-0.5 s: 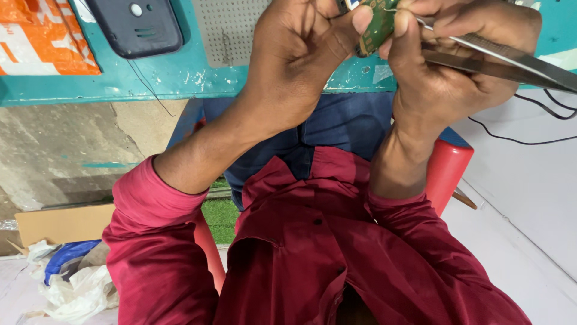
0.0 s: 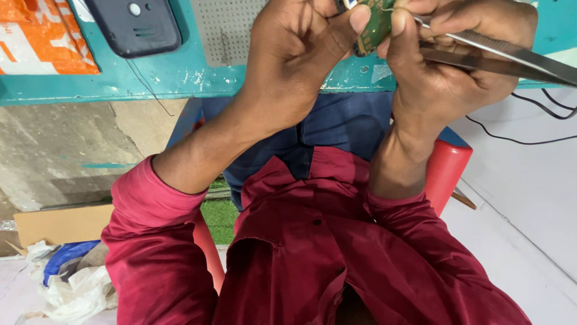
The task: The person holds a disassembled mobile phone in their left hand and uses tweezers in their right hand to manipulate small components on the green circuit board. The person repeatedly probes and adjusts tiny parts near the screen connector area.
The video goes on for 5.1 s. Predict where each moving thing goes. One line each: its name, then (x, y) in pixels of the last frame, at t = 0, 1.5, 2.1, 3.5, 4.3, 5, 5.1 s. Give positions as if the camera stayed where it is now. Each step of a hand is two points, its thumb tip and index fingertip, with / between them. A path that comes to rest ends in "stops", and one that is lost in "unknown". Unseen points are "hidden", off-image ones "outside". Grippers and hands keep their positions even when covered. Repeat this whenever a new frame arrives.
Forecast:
left hand: (353, 20)/(327, 62) (359, 20)/(339, 58) (357, 20)/(332, 61) (357, 23)/(340, 59) (356, 24)/(349, 36) (358, 21)/(346, 52) (355, 24)/(347, 53)
right hand: (397, 1)/(452, 15) (401, 7)/(453, 18) (398, 7)/(448, 18) (399, 7)/(453, 18) (390, 5)/(441, 21) (392, 4)/(441, 21) (391, 6)/(436, 26)

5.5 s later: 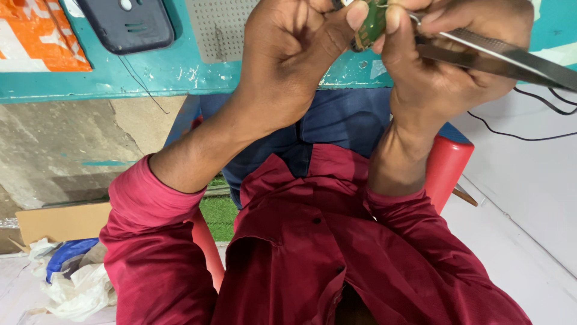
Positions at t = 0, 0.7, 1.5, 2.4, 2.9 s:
left hand: (353, 18)/(350, 38) (352, 16)/(330, 63) (350, 15)/(337, 57) (353, 15)/(338, 60) (353, 16)/(329, 65)

